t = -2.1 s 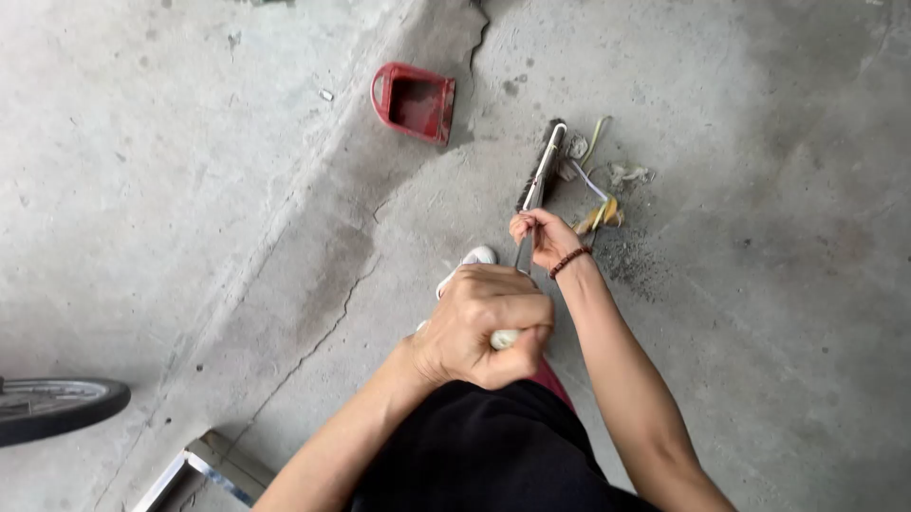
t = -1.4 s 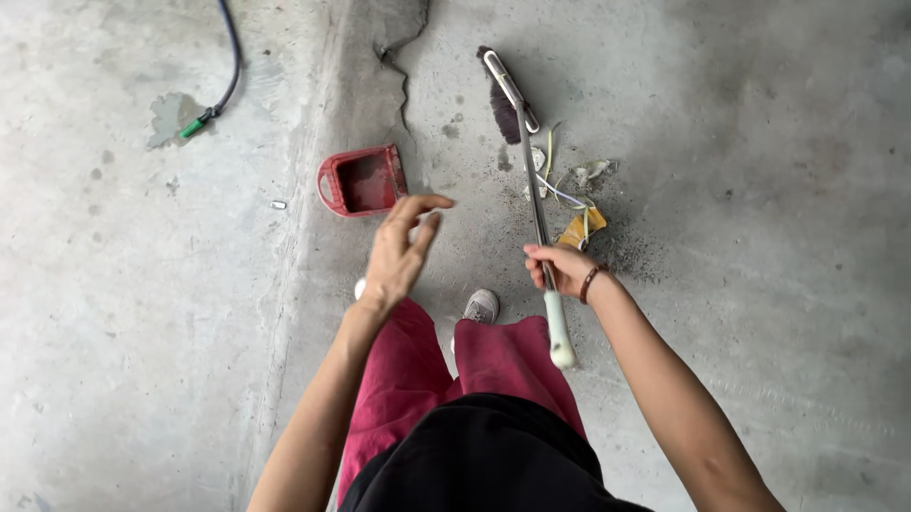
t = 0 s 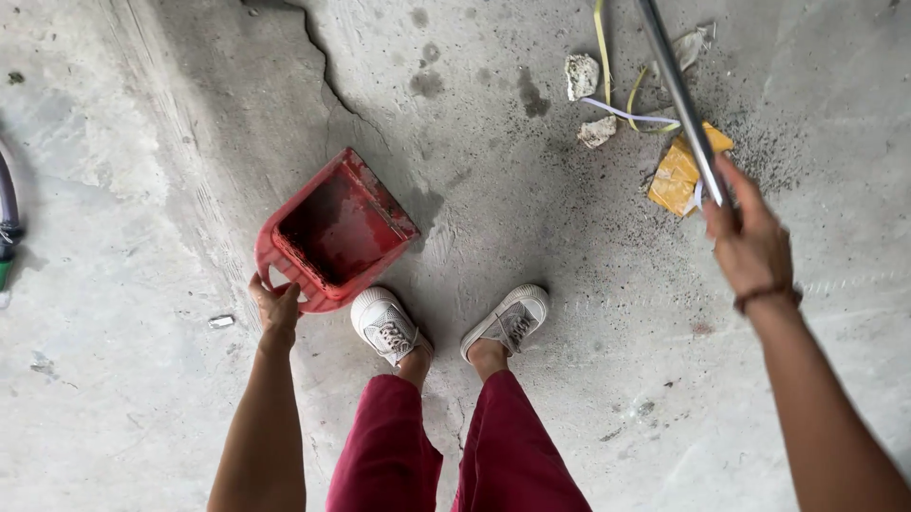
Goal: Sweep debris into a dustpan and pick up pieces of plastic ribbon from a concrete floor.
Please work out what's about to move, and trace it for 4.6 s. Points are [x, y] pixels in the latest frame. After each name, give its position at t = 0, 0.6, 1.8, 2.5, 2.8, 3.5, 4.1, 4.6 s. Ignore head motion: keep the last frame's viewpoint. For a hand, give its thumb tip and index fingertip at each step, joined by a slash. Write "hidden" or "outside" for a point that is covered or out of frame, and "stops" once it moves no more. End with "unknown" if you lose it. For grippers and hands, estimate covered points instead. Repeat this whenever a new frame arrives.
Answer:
broom with metal handle: [680, 100] [706, 212] [734, 363] [660, 325] [578, 363] [695, 291] [514, 205] [670, 213]
red dustpan: [339, 232] [426, 205] [527, 150] [505, 33] [490, 38] [491, 34] outside [431, 3]
left hand: [297, 285]/[259, 272] [361, 265]/[340, 242] [413, 209]/[383, 165] [361, 92]/[345, 37] [344, 97]/[331, 47] [349, 97]/[336, 49] [156, 59]/outside [280, 111]/[257, 54]
right hand: [707, 202]/[724, 163] [738, 395]/[743, 358] [694, 455]/[700, 433] [614, 444]/[607, 420] [557, 429]/[555, 439] [644, 430]/[627, 403] [531, 294]/[514, 273] [669, 414]/[653, 365]

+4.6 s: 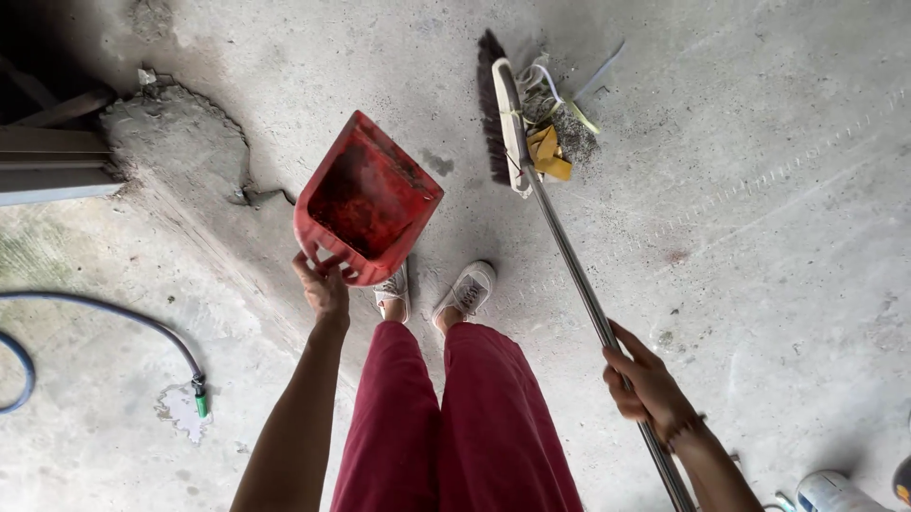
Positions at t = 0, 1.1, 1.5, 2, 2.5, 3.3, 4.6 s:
broom with metal handle: [555, 228] [589, 160] [509, 193] [541, 214] [515, 233] [534, 250] [600, 157]
red dustpan: [367, 199] [413, 183] [449, 156] [419, 166] stops
left hand: [333, 268]/[315, 248] [372, 238]/[364, 219] [419, 189]/[408, 170] [391, 213]/[371, 180] [382, 244]/[376, 215] [361, 248]/[358, 220] [370, 213]/[373, 189]
right hand: [608, 354]/[603, 327] [596, 245]/[613, 221] [546, 310]/[556, 287] [576, 375]/[588, 352] [531, 323]/[543, 302] [551, 347]/[542, 342] [581, 221]/[606, 205]

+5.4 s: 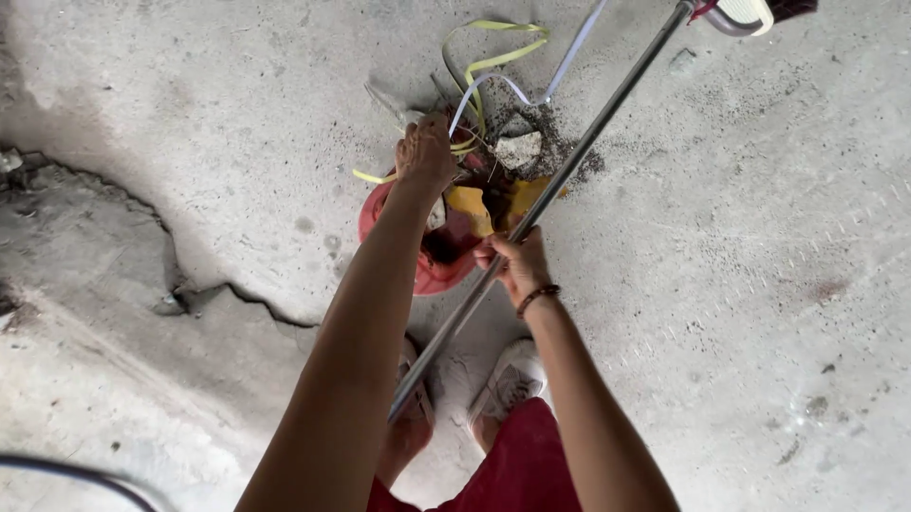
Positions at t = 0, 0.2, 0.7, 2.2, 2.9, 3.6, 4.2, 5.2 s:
broom with metal handle: [591, 135] [547, 134] [550, 123] stops
bunch of yellow-green and white plastic ribbons: [487, 82] [479, 81] [494, 104] [487, 174] [730, 198] [719, 179] outside [612, 361]
crumpled clear plastic scrap: [406, 117] [413, 122] [406, 117] [442, 200] [393, 180] [481, 153] [311, 239] hidden
left hand: [441, 147]/[438, 120] [438, 153]/[450, 127] [444, 161]/[437, 150] [418, 202]/[441, 213] [438, 204]/[463, 216] [441, 254]/[466, 226] [411, 242]/[416, 205] [637, 272]/[624, 269]
right hand: [490, 234]/[515, 219] [459, 242]/[474, 225] [494, 239]/[501, 221] [523, 183]/[538, 176] [748, 202]/[745, 205] [691, 193]/[689, 178] outside [694, 448]/[699, 421]

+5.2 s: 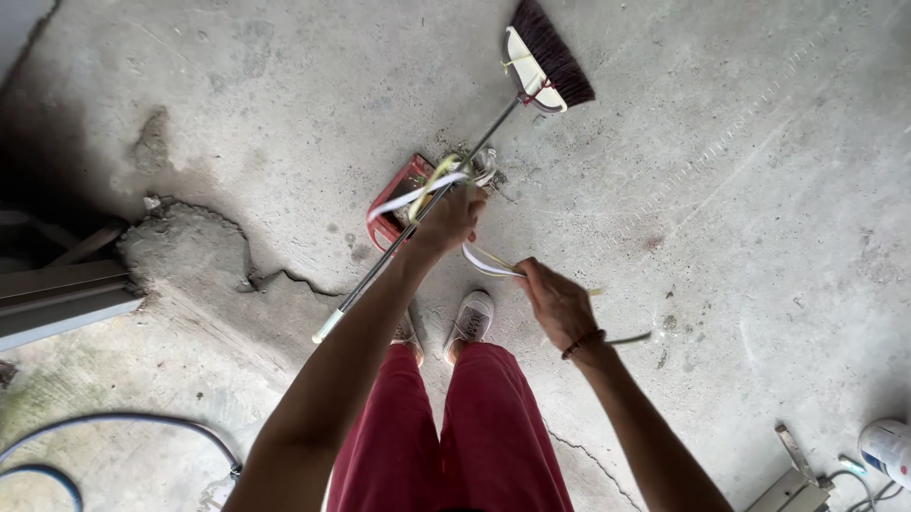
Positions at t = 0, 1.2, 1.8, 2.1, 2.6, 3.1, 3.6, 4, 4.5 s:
bunch of yellow-green and white plastic ribbons: [477, 242] [525, 135] [490, 178] [490, 77] [436, 42] outside [480, 13] [429, 24] [456, 3]
left hand: [483, 203]/[484, 209] [428, 188]/[456, 189] [393, 150]/[414, 153] [373, 117]/[418, 37] [450, 58]/[449, 73] outside [501, 19]/[480, 1] outside outside
right hand: [518, 279]/[522, 271] [502, 210]/[529, 182] [509, 178]/[524, 174] [537, 134]/[542, 144] [493, 112]/[500, 118] [443, 228]/[470, 180] [576, 91]/[568, 58] [599, 104]/[556, 64] [503, 99]/[500, 58]

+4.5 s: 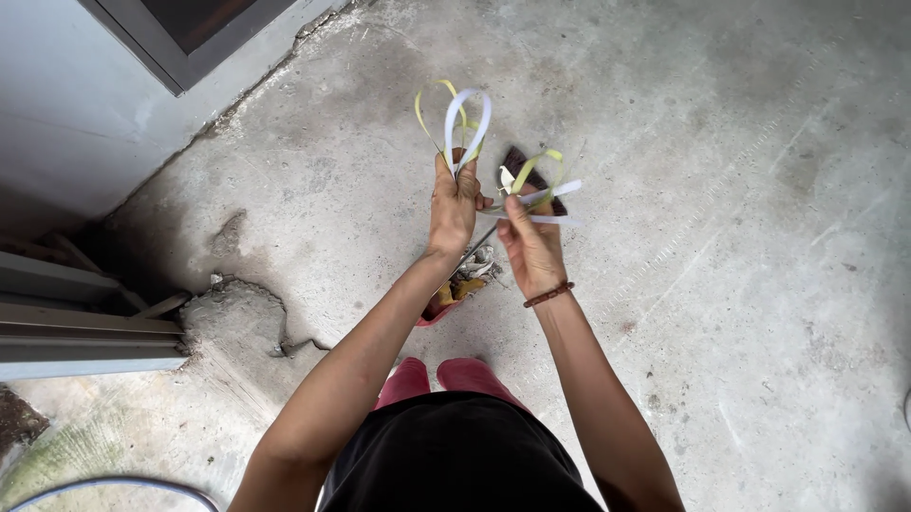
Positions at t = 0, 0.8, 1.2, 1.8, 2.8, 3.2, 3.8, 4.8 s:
bunch of yellow-green and white plastic ribbons: [487, 168] [512, 180] [502, 197] [495, 200] [496, 262] [466, 189] [476, 187] [485, 234]
left hand: [468, 159]/[471, 155] [490, 215]/[478, 187] [508, 262]/[489, 246] [494, 249]/[488, 244] [440, 253]/[462, 245] [461, 213]/[457, 222] [426, 227]/[427, 219] [451, 226]/[491, 200]
right hand: [509, 202]/[507, 193] [510, 207]/[515, 199] [499, 218]/[504, 202] [517, 210]/[513, 201] [497, 176]/[493, 175] [508, 209]/[505, 213] [448, 235]/[469, 221] [480, 238]/[489, 237]

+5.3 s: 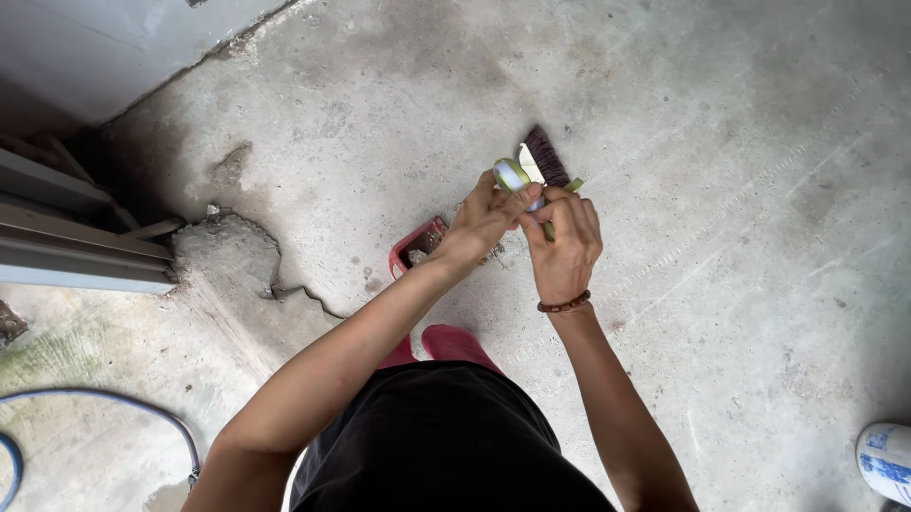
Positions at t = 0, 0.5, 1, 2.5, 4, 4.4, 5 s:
bunch of yellow-green and white plastic ribbons: [524, 188] [518, 179] [526, 169] [543, 166] [542, 156] stops
left hand: [536, 190]/[496, 172] [521, 183]/[513, 160] [523, 183]/[515, 150] [548, 191]/[542, 138] [538, 183]/[531, 131] stops
right hand: [520, 211]/[543, 214] [530, 206]/[539, 202] [542, 194]/[545, 182] [566, 178]/[579, 171] [550, 176]/[559, 162] [547, 183]/[555, 166] [561, 185]/[553, 176]

